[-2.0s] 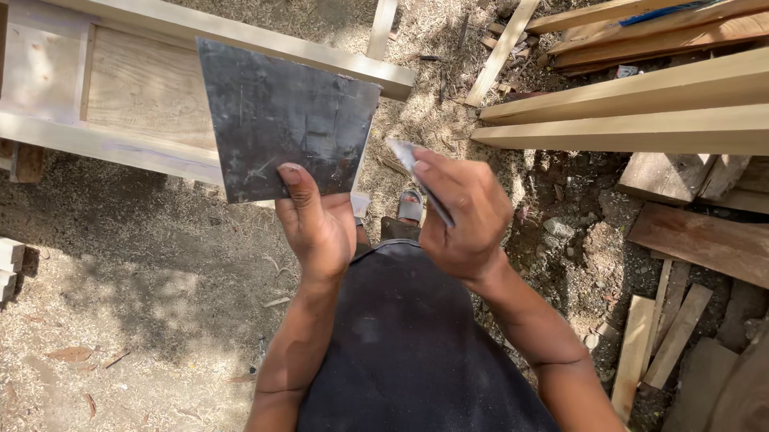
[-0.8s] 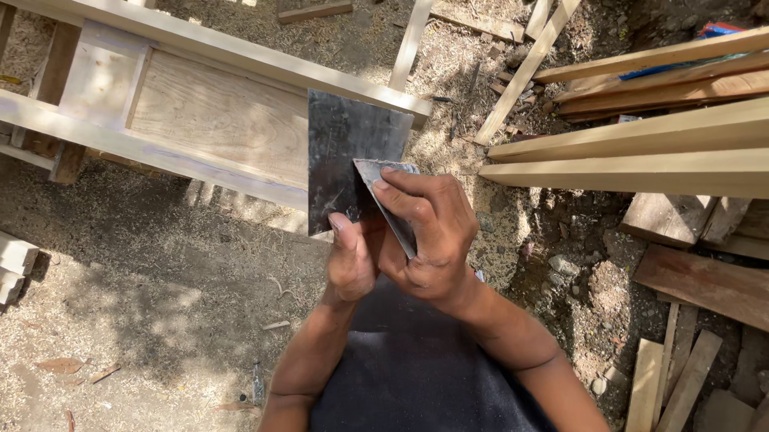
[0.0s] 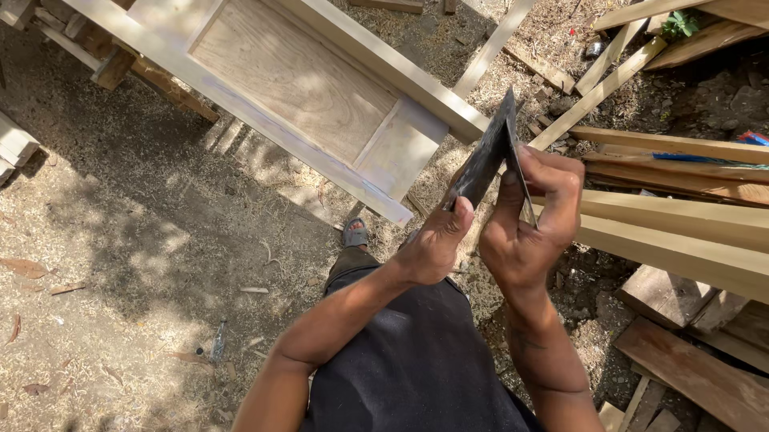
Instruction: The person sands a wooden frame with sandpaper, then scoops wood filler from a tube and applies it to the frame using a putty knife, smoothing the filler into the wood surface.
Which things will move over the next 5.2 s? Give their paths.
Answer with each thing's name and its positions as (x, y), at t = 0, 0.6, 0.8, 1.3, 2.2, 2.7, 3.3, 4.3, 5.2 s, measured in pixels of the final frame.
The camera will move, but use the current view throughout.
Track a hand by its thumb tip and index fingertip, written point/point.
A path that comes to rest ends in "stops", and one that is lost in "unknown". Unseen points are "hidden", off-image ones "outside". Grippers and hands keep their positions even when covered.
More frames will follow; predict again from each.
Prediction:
dark trapezoid metal scraper: (483, 156) (455, 120) (450, 141) (437, 134) (398, 113) (387, 110) (389, 141) (317, 183) (323, 95)
filler-smeared metal scraper: (518, 162) (464, 200) (501, 145) (496, 148) (499, 195) (437, 220) (534, 157) (506, 228) (451, 169)
left hand: (466, 202)/(471, 219) (426, 185)/(471, 184) (441, 195)/(468, 187) (424, 182)/(429, 206) (374, 160)/(420, 128) (355, 170)/(422, 146) (357, 180)/(389, 149) (320, 194)/(321, 200) (336, 107)/(330, 95)
right hand: (510, 173)/(520, 160) (465, 202)/(470, 186) (500, 157)/(504, 127) (500, 164)/(507, 125) (493, 179)/(498, 161) (422, 232)/(426, 205) (525, 151)/(532, 138) (519, 227)/(514, 206) (459, 168)/(459, 149)

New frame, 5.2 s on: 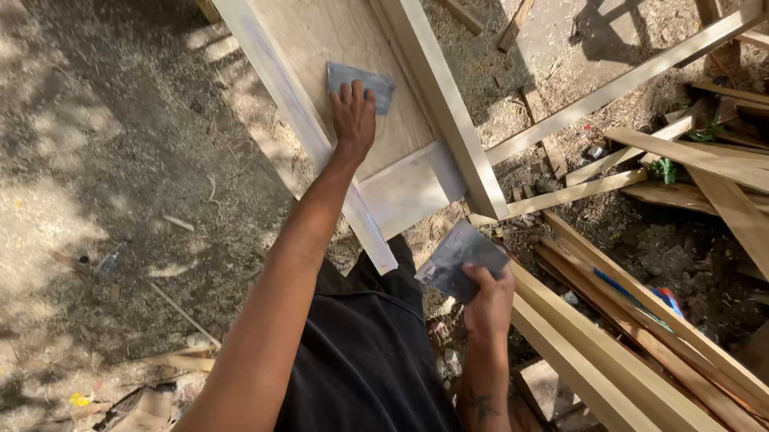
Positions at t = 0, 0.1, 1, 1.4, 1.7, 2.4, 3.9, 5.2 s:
dark trapezoid metal scraper: (361, 88) (357, 85) (358, 90) (358, 95) (350, 93) (346, 96) (357, 93) (353, 88)
filler-smeared metal scraper: (461, 262) (465, 225) (404, 100) (370, 105) (362, 91) (343, 87) (368, 108) (462, 133)
left hand: (368, 108)/(367, 92) (366, 122)/(362, 106) (387, 123)/(364, 98) (390, 137)/(361, 114) (391, 129)/(361, 110) (397, 124)/(368, 112) (382, 139)/(360, 108) (378, 110)/(332, 111)
right hand: (470, 267)/(478, 247) (468, 231)/(470, 215) (425, 110)/(401, 91) (377, 114)/(366, 100) (373, 100)/(365, 91) (352, 96)/(343, 85) (369, 104)/(363, 98) (467, 143)/(464, 125)

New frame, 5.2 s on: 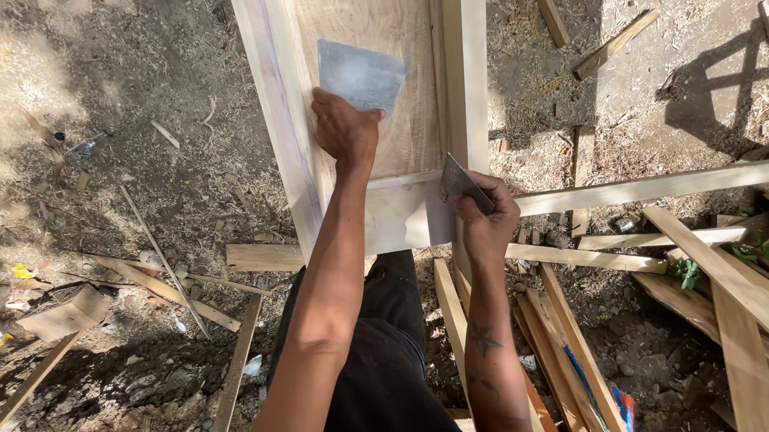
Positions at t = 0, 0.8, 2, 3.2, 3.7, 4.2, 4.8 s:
dark trapezoid metal scraper: (361, 78) (366, 74) (386, 65) (377, 87) (389, 93) (360, 95) (372, 92)
filler-smeared metal scraper: (463, 186) (494, 195) (460, 210) (356, 94) (340, 74) (341, 61) (381, 86)
left hand: (382, 115)/(327, 96) (382, 118)/(373, 49) (391, 1)/(345, 48) (365, 147)/(388, 131) (357, 150)/(389, 132) (401, 149)/(388, 127) (378, 152)/(377, 118)
right hand: (464, 199)/(468, 178) (489, 206)/(485, 187) (460, 214)/(456, 196) (359, 105)/(346, 86) (348, 90)/(332, 69) (363, 70)/(342, 53) (376, 96)/(376, 76)

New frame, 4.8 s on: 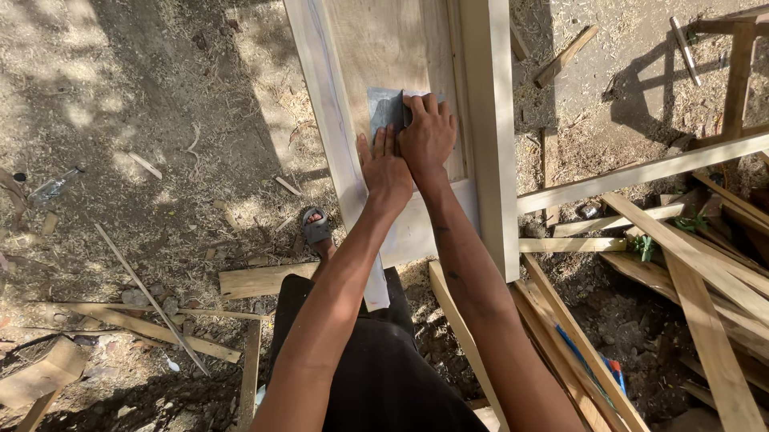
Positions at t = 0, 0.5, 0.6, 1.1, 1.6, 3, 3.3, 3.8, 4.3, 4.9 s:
dark trapezoid metal scraper: (394, 113) (403, 98) (401, 111) (403, 112) (396, 141) (456, 111) (471, 130) (466, 169) (455, 136) (419, 122)
filler-smeared metal scraper: (413, 108) (407, 109) (404, 126) (405, 107) (414, 73) (415, 72) (405, 77) (422, 34) (390, 88) (408, 97)
left hand: (404, 167)/(398, 135) (398, 160)/(393, 139) (396, 159)/(392, 129) (406, 176)/(396, 147) (418, 168)/(409, 148) (414, 107)/(399, 68) (421, 111)/(421, 75) (425, 57)/(417, 44) (379, 96)/(378, 100) (429, 155)/(408, 120)
right hand: (407, 117)/(407, 99) (400, 119)/(402, 108) (396, 115)/(399, 104) (397, 121)/(396, 105) (399, 117)/(402, 89) (459, 130)/(463, 110) (467, 145)/(466, 135) (464, 179)/(466, 164) (466, 159)/(457, 119) (410, 130)/(392, 109)

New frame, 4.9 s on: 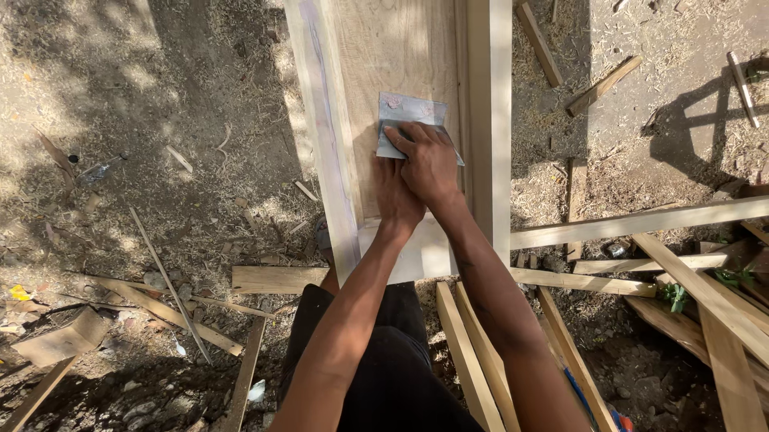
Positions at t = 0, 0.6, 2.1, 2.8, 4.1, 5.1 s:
dark trapezoid metal scraper: (416, 142) (395, 103) (407, 136) (418, 134) (407, 111) (402, 135)
filler-smeared metal scraper: (411, 115) (411, 89) (408, 109) (411, 109) (422, 107) (401, 109)
left hand: (427, 174)/(409, 138) (381, 146)/(404, 127) (410, 151)/(402, 134) (434, 178)/(410, 137) (425, 179)/(410, 146) (419, 174)/(403, 152)
right hand: (406, 149)/(389, 127) (389, 123)/(377, 102) (385, 137)/(388, 114) (395, 132)/(396, 114) (394, 124)/(386, 106) (394, 144)/(380, 126)

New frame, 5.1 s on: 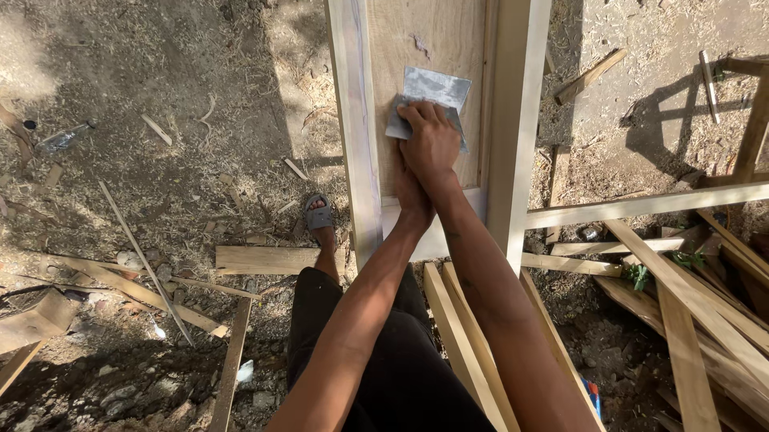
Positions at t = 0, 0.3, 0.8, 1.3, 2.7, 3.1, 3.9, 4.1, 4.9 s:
dark trapezoid metal scraper: (423, 121) (418, 115) (503, 131) (485, 227) (487, 220) (478, 219) (446, 154) (451, 146) (445, 133)
filler-smeared metal scraper: (434, 94) (437, 86) (449, 101) (451, 97) (486, 112) (449, 130) (421, 121) (421, 118) (416, 117)
left hand: (438, 161)/(419, 138) (442, 160)/(417, 131) (433, 161)/(425, 125) (435, 123)/(456, 78) (478, 60)/(455, 81) (418, 100)/(407, 107) (421, 177)/(413, 141) (424, 179)/(414, 140) (425, 182)/(413, 143)
right hand: (413, 130)/(401, 111) (408, 125)/(396, 107) (496, 131)/(506, 116) (476, 227)/(484, 214) (478, 220)/(483, 206) (470, 219)/(475, 206) (426, 167)/(424, 143) (426, 163)/(425, 138) (423, 150)/(420, 128)

